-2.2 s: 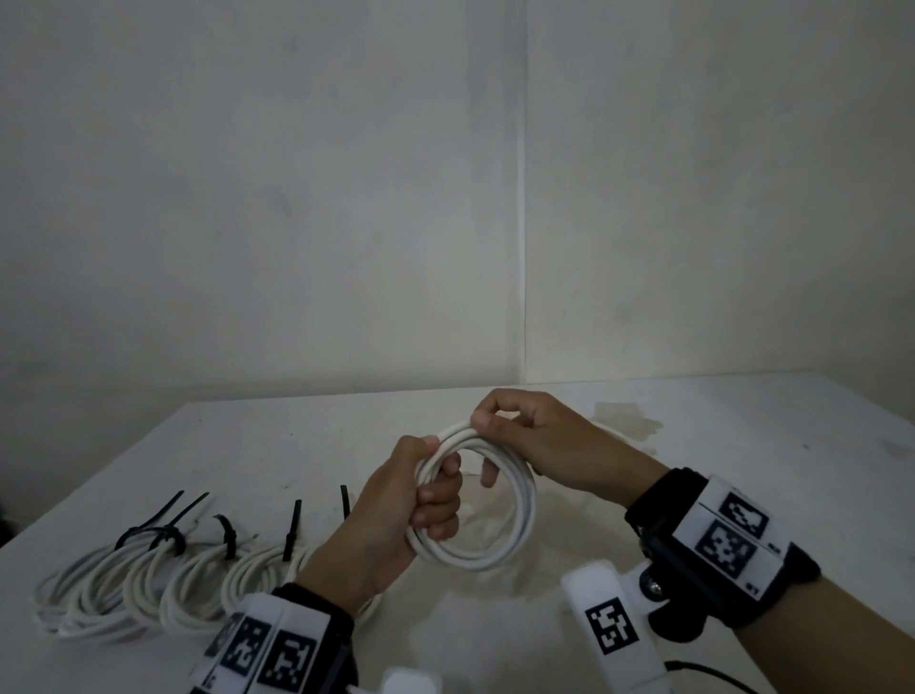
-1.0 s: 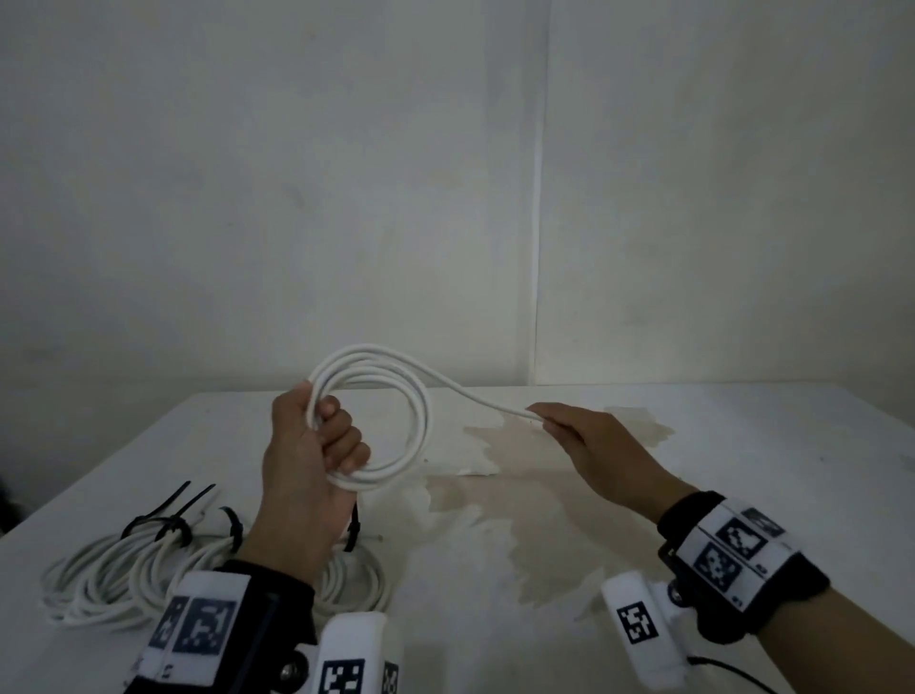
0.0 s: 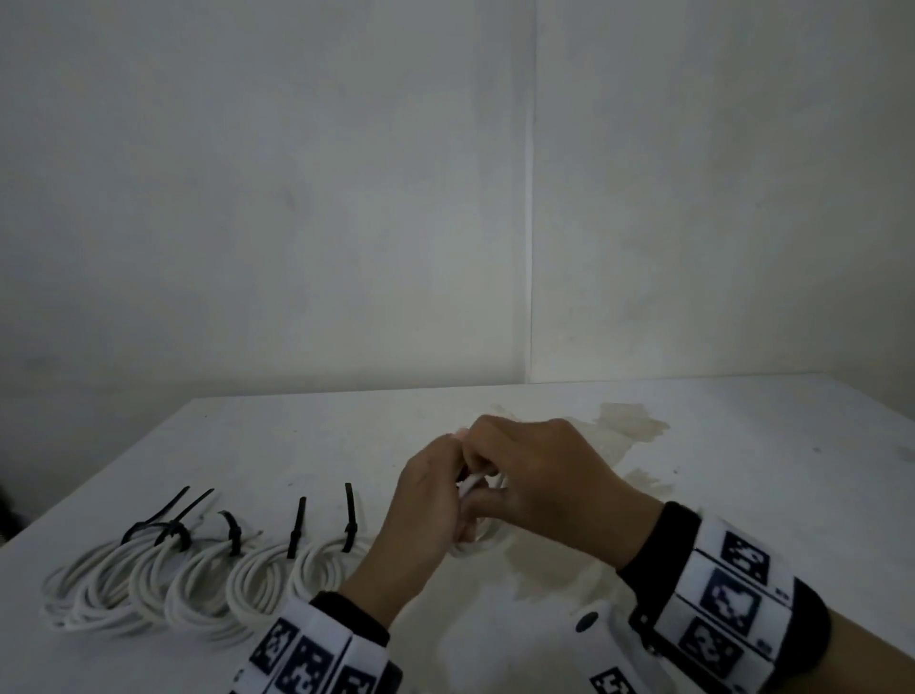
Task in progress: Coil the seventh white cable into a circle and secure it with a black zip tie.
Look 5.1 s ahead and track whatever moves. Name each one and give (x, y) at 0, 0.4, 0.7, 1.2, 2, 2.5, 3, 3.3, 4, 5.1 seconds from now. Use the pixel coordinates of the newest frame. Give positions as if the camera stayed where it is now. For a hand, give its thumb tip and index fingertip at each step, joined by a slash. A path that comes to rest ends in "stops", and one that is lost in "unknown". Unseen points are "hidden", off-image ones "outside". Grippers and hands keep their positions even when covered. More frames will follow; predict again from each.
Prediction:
coiled white cable: (480, 508) (490, 531) (472, 469) (473, 461) (499, 498) (515, 551) (513, 527) (502, 516) (496, 506) (494, 495)
left hand: (455, 447)/(468, 477) (474, 430)/(474, 500) (427, 397)/(425, 457) (417, 406)/(440, 462) (439, 411)/(468, 481) (497, 434)/(494, 520) (469, 433)/(477, 497) (446, 431)/(453, 488) (440, 429)/(448, 485) (431, 417)/(445, 473)
right hand: (452, 492)/(476, 462) (496, 414)/(498, 424) (521, 401)/(508, 439) (498, 403)/(502, 448) (509, 429)/(502, 460) (466, 494)/(494, 490) (509, 444)/(501, 464) (535, 435)/(507, 449) (518, 472)/(500, 466) (482, 507)/(480, 443)

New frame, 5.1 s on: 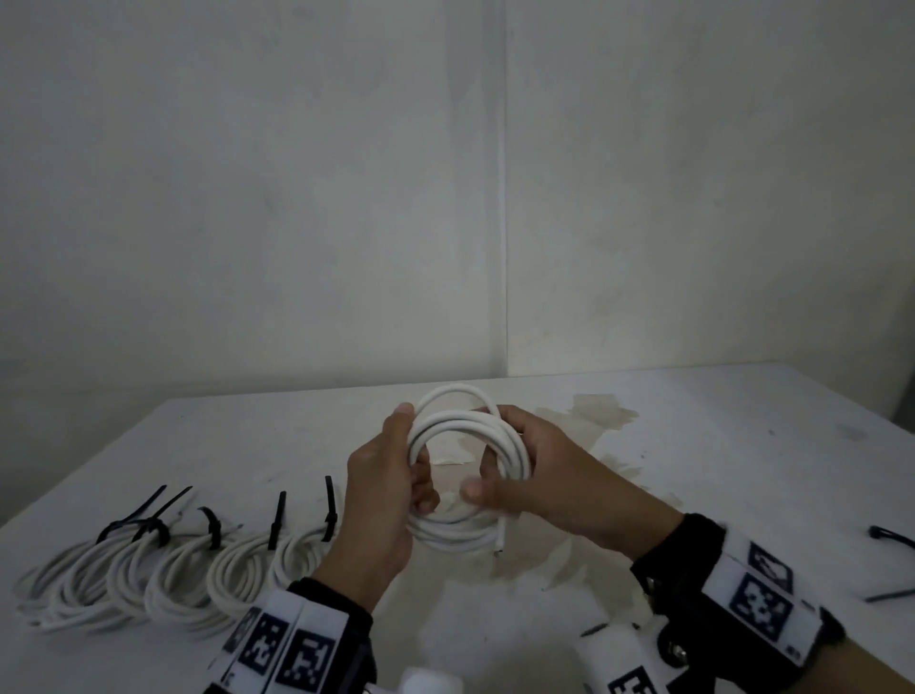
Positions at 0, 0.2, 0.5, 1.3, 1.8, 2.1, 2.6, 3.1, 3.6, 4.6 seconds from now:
coiled white cable: (466, 475) (463, 471) (458, 473) (462, 466) (483, 516) (472, 486) (503, 522) (521, 514) (602, 532) (748, 531)
black zip tie: (909, 544) (909, 544) (909, 544) (909, 544) (909, 544) (909, 544) (909, 544) (909, 544) (909, 544) outside
left hand: (407, 404)/(419, 456) (401, 404)/(416, 454) (396, 409)/(411, 460) (387, 404)/(438, 446) (460, 417)/(456, 480) (414, 414)/(437, 467) (473, 418)/(474, 497) (462, 410)/(496, 471) (606, 438)/(600, 493) (731, 453)/(725, 503)
right hand: (454, 485)/(452, 427) (465, 497)/(450, 408) (466, 504)/(461, 425) (478, 418)/(468, 427) (449, 451)/(457, 446) (503, 416)/(495, 373) (484, 438)/(482, 452) (519, 411)/(530, 462) (598, 412)/(602, 461) (890, 528)/outside

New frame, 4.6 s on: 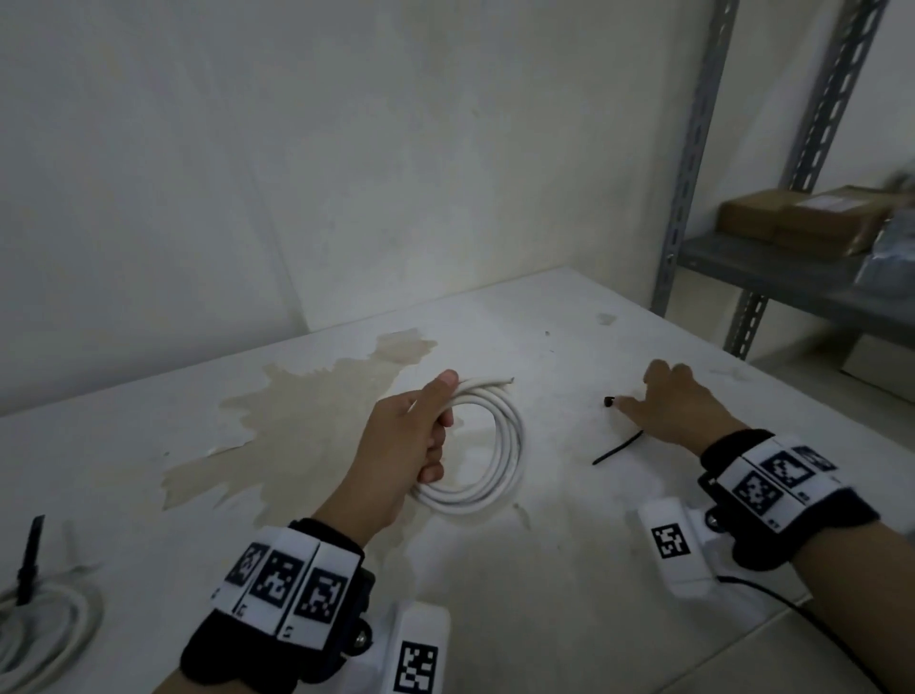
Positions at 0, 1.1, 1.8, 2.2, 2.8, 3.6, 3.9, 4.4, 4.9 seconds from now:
coiled white cable: (470, 445) (261, 463) (260, 482) (257, 479) (259, 488) (221, 486) (221, 503) (196, 506) (169, 559)
black zip tie: (638, 432) (267, 456) (204, 496) (170, 466) (174, 449) (138, 459) (134, 456) (93, 455) (74, 476)
left hand: (453, 373)/(449, 425) (190, 389)/(228, 455) (173, 394)/(240, 431) (176, 387)/(226, 447) (195, 399)/(229, 455) (180, 410)/(182, 469) (197, 420)/(219, 465) (157, 424)/(184, 451) (175, 463)/(180, 477)
right hand: (612, 398)/(645, 383) (295, 449)/(307, 427) (231, 470)/(257, 464) (220, 469)/(189, 477) (232, 425)/(244, 478) (212, 446)/(219, 478) (204, 447)/(204, 487) (161, 465)/(175, 482) (126, 393)/(115, 427)

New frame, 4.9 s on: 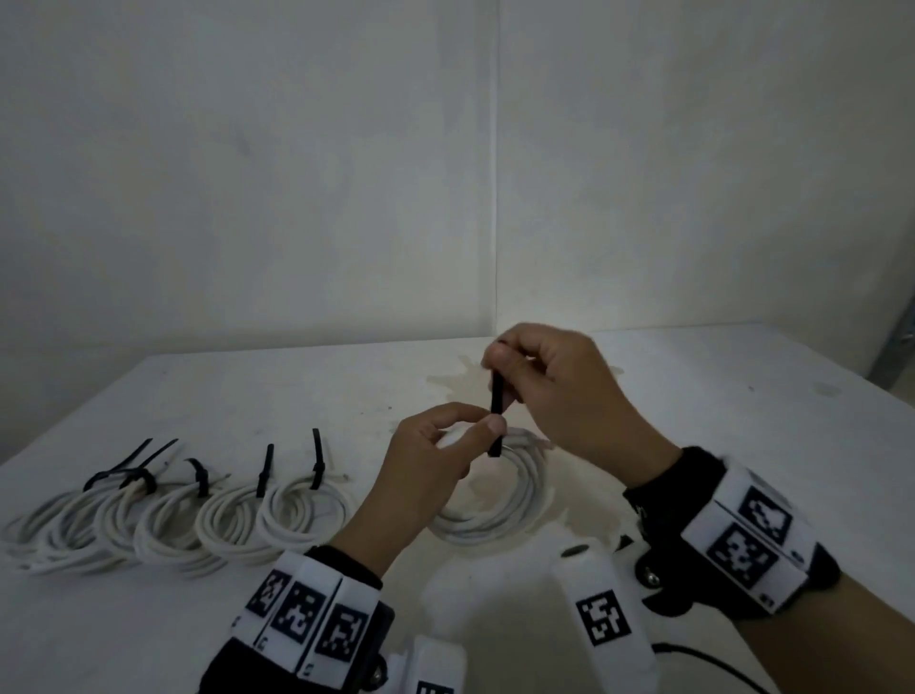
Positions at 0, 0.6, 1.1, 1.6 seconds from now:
coiled white cable: (489, 485) (484, 483) (440, 470) (417, 473)
black zip tie: (496, 399) (481, 388) (428, 377) (418, 386)
left hand: (489, 413)/(498, 425) (478, 395)/(477, 433) (414, 370)/(432, 413) (378, 453)/(391, 452)
right hand: (484, 350)/(482, 373) (454, 347)/(466, 362) (451, 368)/(439, 430) (440, 371)/(440, 432)

